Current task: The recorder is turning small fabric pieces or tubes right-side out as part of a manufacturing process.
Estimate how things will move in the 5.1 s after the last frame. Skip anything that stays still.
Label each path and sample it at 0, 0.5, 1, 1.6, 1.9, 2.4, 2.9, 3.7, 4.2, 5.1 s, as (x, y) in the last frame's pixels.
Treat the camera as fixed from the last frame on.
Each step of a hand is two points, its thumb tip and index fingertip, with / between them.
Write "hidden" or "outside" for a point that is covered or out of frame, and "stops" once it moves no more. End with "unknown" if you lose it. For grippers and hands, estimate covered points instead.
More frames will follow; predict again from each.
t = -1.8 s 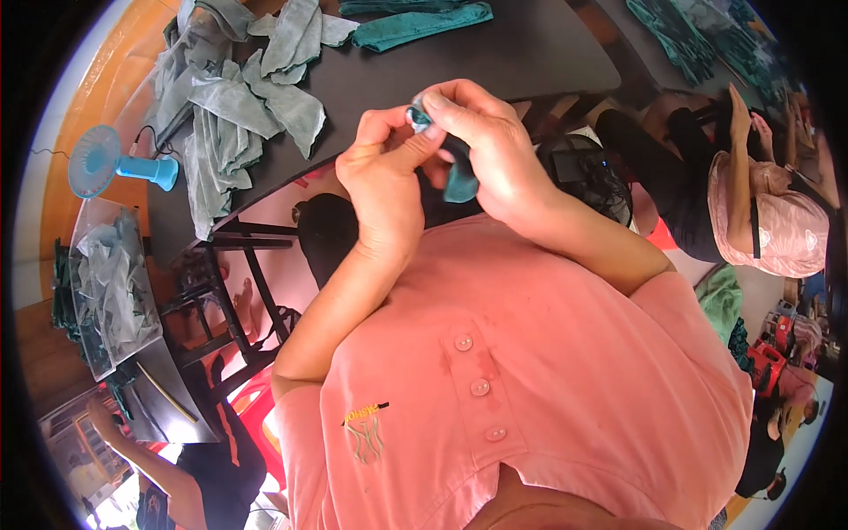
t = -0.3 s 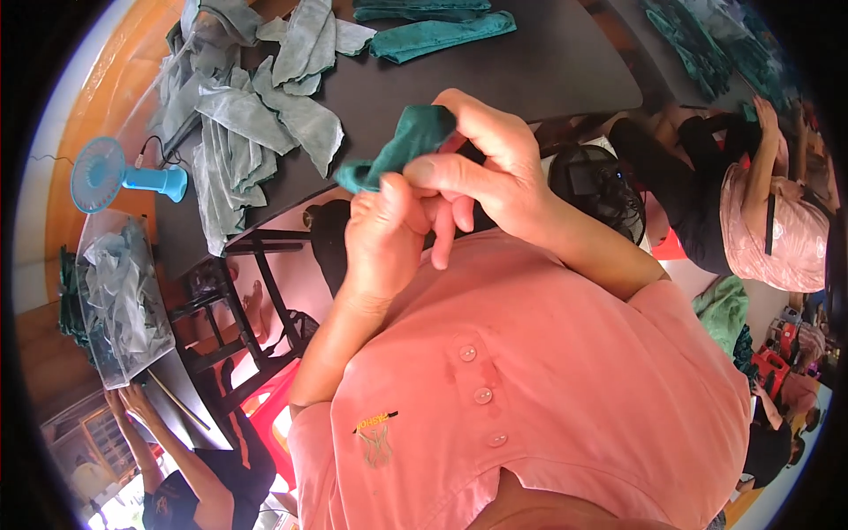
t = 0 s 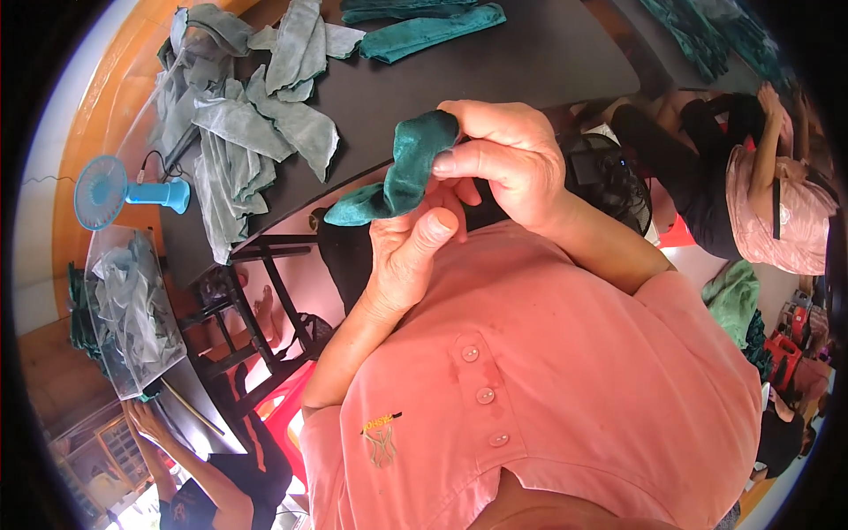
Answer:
dark green velvet fabric tube: (404, 170) (410, 176) (414, 189) (435, 189) (396, 180) (384, 192) (403, 175) (484, 88) (496, 90) (432, 30)
left hand: (447, 219)/(463, 163) (399, 178)/(426, 237) (396, 184)/(419, 218) (414, 189)/(457, 249) (373, 184)/(436, 223) (410, 201)/(433, 192) (439, 200)/(442, 182) (408, 135)/(405, 65) (416, 119)/(440, 83) (295, 63)/(300, 57)
right hand: (444, 162)/(432, 159) (442, 186)/(432, 186) (460, 183)/(438, 171) (464, 177)/(456, 173) (547, 358)/(531, 325) (435, 196)/(456, 178) (438, 163)/(447, 164) (516, 66)/(521, 68) (556, 52)/(565, 50) outside

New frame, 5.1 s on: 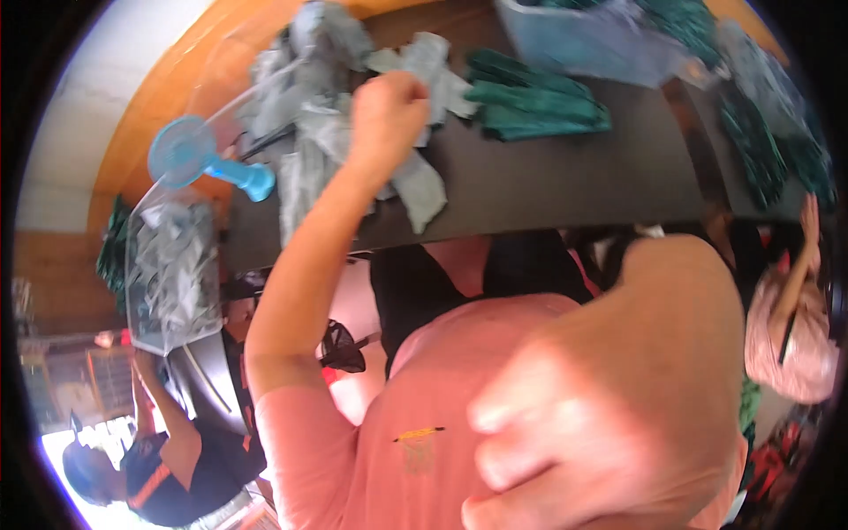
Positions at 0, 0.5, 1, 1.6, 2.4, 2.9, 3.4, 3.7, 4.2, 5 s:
grey-backed green velvet fabric tube: (427, 69) (427, 69) (413, 77) (461, 106) (485, 137) (506, 198) (500, 194) (505, 185) (522, 216) (509, 182)
left hand: (412, 103)/(417, 98) (398, 69)/(395, 71) (397, 68)/(385, 62) (436, 124)/(429, 112) (467, 145)/(465, 142) (493, 183)/(498, 187) (513, 195)/(500, 183) (492, 198)/(493, 186) (504, 219)/(501, 211) (489, 202)/(498, 192)
right hand: outside (600, 448)/(552, 474) (651, 334)/(598, 282) (621, 288)/(596, 261) (557, 214)/(542, 213) (508, 188)/(513, 188) (516, 185)/(513, 186) (520, 199)/(517, 201) (538, 232)/(536, 236) (521, 209)/(522, 204)

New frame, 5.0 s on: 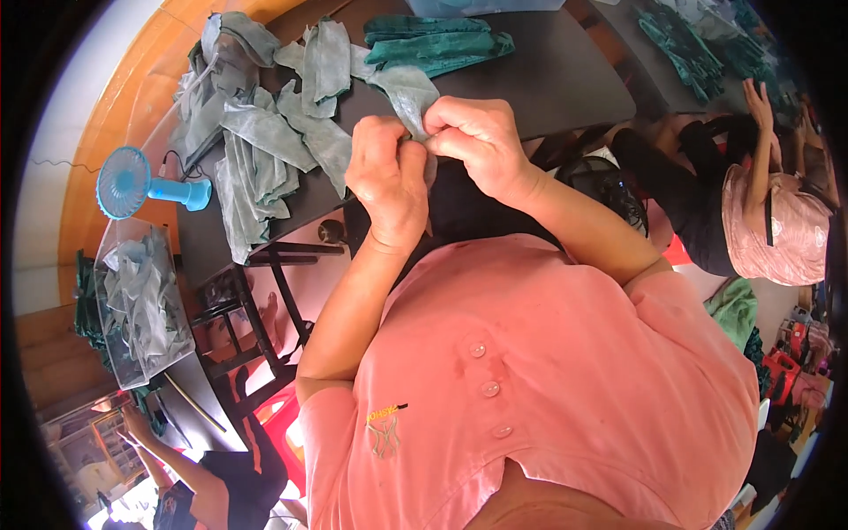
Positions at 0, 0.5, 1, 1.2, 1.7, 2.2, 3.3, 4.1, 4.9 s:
grey-backed green velvet fabric tube: (419, 117) (455, 130) (425, 138) (432, 147) (441, 146) (442, 145) (207, 196) (226, 207) (425, 135)
small blue portable fan: (148, 187) (148, 187) (148, 187) (148, 187) (148, 187) (148, 187) (166, 165) (155, 173) (155, 173)
left hand: (404, 141)/(410, 129) (435, 141)/(450, 121) (413, 146)/(424, 124) (421, 156)/(425, 139) (424, 150)/(439, 133) (431, 158)/(443, 132) (191, 191)/(185, 178) (224, 211)/(213, 190) (406, 142)/(418, 121)
right hand: (436, 138)/(437, 134) (464, 156)/(471, 156) (442, 134)/(446, 128) (451, 139)/(453, 134) (464, 142)/(462, 137) (455, 133)/(455, 133) (194, 185)/(193, 176) (226, 193)/(220, 184) (445, 133)/(447, 133)

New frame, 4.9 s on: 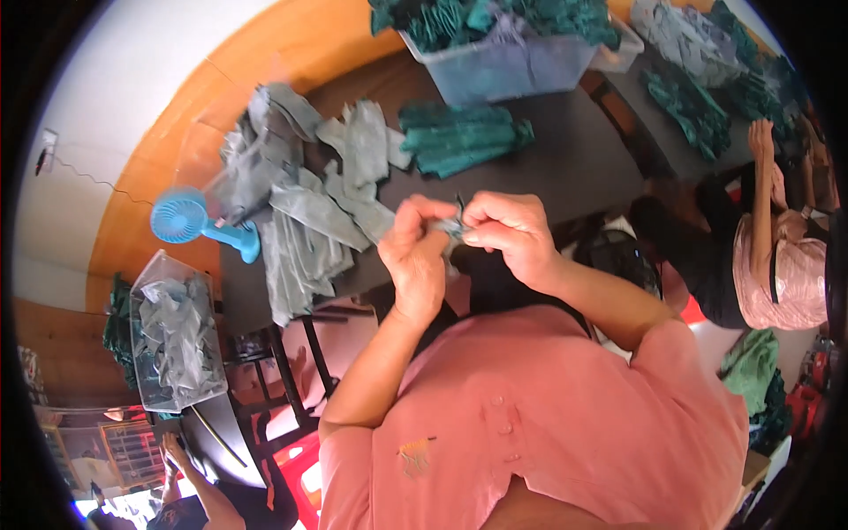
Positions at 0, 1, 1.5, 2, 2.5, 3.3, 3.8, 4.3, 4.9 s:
grey-backed green velvet fabric tube: (453, 231) (448, 254) (459, 251) (470, 228) (498, 255) (432, 240) (433, 243) (440, 246) (482, 264)
left hand: (436, 234)/(447, 217) (434, 255)/(454, 232) (449, 256)/(464, 239) (461, 231)/(461, 220) (490, 258)/(499, 261) (413, 262)/(467, 288) (422, 251)/(471, 302) (425, 254)/(475, 305) (423, 253)/(466, 280)
right hand: (470, 231)/(472, 231) (471, 270)/(475, 262) (484, 252)/(475, 242) (488, 210)/(483, 198) (471, 208)/(477, 203) (516, 311)/(493, 291) (473, 238)/(467, 227) (479, 238)/(475, 226) (537, 292)/(548, 272)

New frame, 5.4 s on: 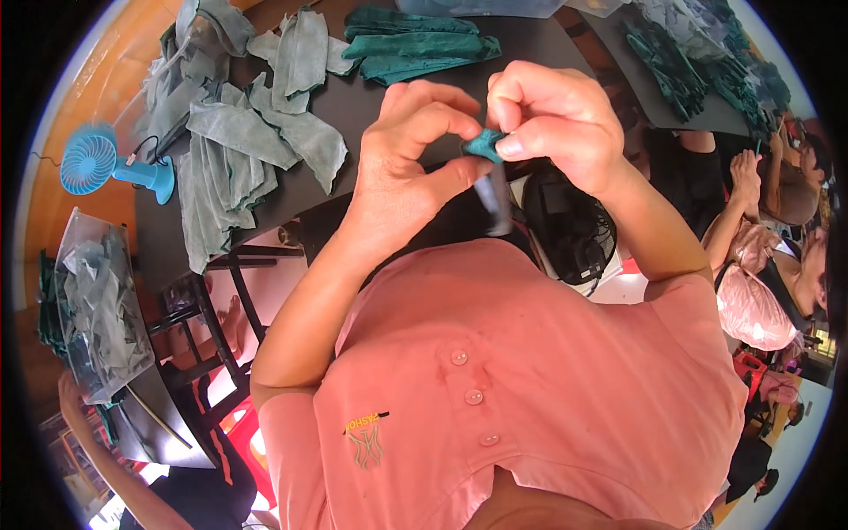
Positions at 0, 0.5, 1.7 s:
grey-backed green velvet fabric tube: (486, 151) (470, 147) (460, 138)
left hand: (481, 171)/(479, 132) (462, 169)/(469, 160) (444, 145)/(442, 120)
right hand: (510, 138)/(524, 129) (555, 114)/(553, 96) (475, 189)/(492, 174)

